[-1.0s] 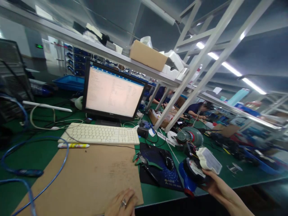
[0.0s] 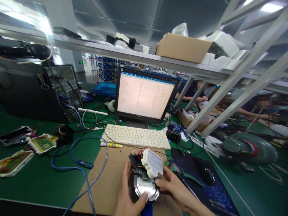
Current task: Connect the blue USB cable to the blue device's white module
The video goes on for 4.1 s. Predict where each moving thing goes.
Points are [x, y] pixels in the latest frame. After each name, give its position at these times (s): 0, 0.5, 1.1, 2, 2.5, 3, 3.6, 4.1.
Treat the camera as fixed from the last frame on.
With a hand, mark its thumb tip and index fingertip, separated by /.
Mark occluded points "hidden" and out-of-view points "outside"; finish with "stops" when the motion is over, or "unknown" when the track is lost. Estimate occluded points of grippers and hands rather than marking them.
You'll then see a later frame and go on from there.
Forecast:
white electronics module: [153, 163] [145, 161] [142, 163] [144, 162] stops
blue USB cable: [86, 164] [86, 164] [86, 164] [89, 164] [115, 143] [140, 145] [140, 148] [140, 148]
left hand: [143, 190]/[127, 164] [143, 192]/[124, 164] [144, 195]/[125, 164] [91, 156]/[89, 160] [119, 149]/[111, 138] [140, 150]/[139, 137] [140, 152]/[138, 139] [139, 155]/[139, 141]
right hand: [156, 182]/[154, 164] [148, 174]/[150, 150] [146, 176]/[145, 164] [146, 175]/[147, 156] [146, 176]/[148, 153] [147, 177]/[148, 151] stops

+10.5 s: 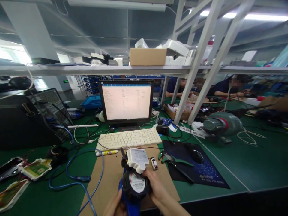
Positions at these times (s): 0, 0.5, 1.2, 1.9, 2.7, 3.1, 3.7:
blue water meter with black dial: [135, 186] [114, 181] [116, 184] [114, 187] [108, 191] [116, 179] [116, 181]
white electronics module: [138, 159] [147, 154] [147, 154] [147, 154] [147, 154] [147, 154] [145, 153]
green and black cutting pliers: [172, 162] [172, 162] [172, 163] [163, 176] [169, 165] stops
left hand: [118, 188]/[129, 186] [115, 185]/[106, 170] [115, 200]/[106, 171] [114, 200]/[104, 172] [92, 189]/[106, 179] [115, 187]/[105, 170] [120, 189]/[107, 171]

